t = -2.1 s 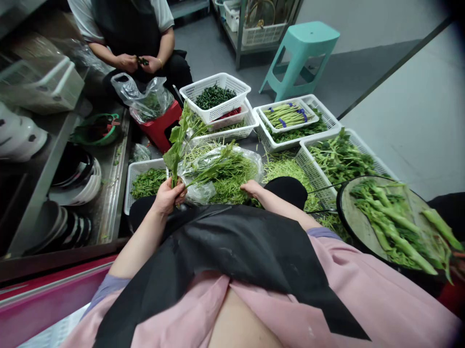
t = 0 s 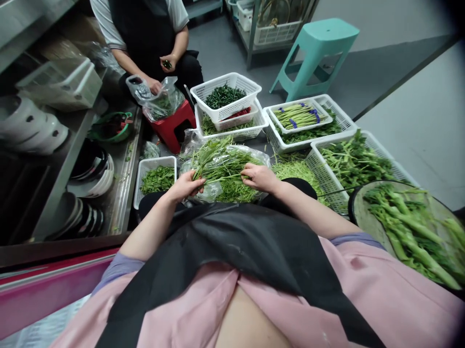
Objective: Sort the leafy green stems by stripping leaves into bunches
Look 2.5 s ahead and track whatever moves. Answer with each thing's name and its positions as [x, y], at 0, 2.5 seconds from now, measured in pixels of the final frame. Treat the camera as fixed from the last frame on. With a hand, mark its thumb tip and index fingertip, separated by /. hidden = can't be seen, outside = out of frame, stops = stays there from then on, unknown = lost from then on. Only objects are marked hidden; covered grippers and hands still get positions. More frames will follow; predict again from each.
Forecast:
bunch of leafy green stems: [209, 158] [198, 125]
left hand: [209, 181]/[200, 182] [217, 157]/[209, 164]
right hand: [242, 181]/[240, 180] [248, 165]/[243, 167]

